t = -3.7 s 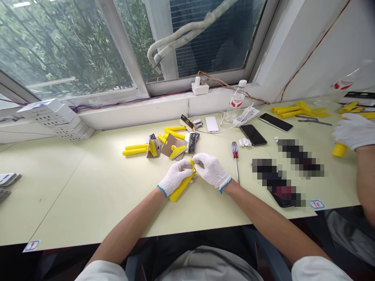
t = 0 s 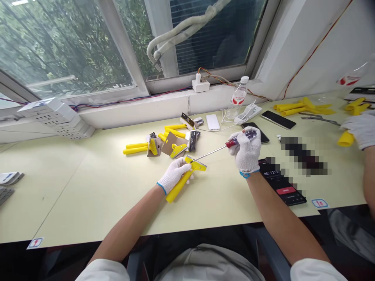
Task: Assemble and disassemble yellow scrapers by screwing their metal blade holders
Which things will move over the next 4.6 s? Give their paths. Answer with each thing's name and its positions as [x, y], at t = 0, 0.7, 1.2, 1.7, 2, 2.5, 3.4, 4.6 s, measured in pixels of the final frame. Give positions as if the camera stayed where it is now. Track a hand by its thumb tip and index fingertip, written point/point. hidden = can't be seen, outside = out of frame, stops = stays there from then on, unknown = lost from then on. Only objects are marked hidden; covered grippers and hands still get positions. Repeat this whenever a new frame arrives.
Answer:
screwdriver with red and purple handle: [226, 147] [224, 149] [221, 156] [215, 158] [217, 156] [216, 155] stops
right hand: [238, 134]/[245, 132] [236, 138]/[245, 134] [230, 153]/[242, 147] [225, 161]/[229, 150] [221, 156]/[236, 143] [228, 156]/[241, 140] [233, 151]/[240, 135] [226, 150]/[246, 131]

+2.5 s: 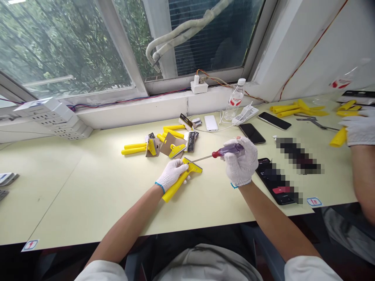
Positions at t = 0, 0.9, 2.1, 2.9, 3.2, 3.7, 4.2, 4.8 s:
right hand: [226, 155]/[238, 141] [231, 151]/[237, 135] [224, 150]/[243, 132] [217, 154]/[237, 135] [222, 157]/[236, 139] [218, 158]/[236, 142] [219, 156]/[232, 142] [221, 156]/[236, 140]

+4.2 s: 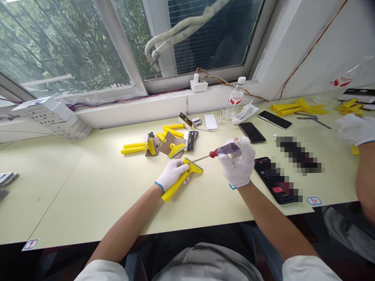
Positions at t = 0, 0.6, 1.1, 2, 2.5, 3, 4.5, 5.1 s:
right hand: [218, 155]/[231, 141] [220, 155]/[236, 139] [226, 156]/[240, 140] [224, 157]/[237, 142] [223, 157]/[235, 143] [225, 157]/[239, 139] stops

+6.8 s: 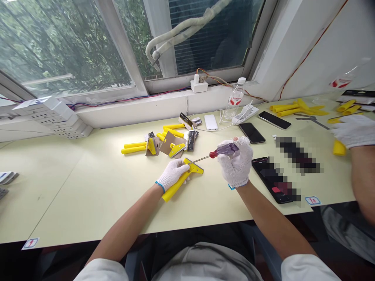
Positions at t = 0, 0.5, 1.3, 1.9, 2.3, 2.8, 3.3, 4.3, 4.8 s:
right hand: [218, 157]/[235, 140] [224, 156]/[235, 139] [219, 157]/[235, 142] [216, 157]/[234, 140] [222, 157]/[236, 139] [222, 157]/[237, 139] [219, 154]/[226, 142] [219, 151]/[231, 148] [223, 147]/[234, 149]

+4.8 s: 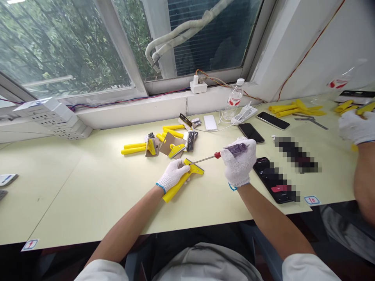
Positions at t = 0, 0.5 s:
right hand: [222, 148]/[233, 149] [210, 150]/[209, 147]

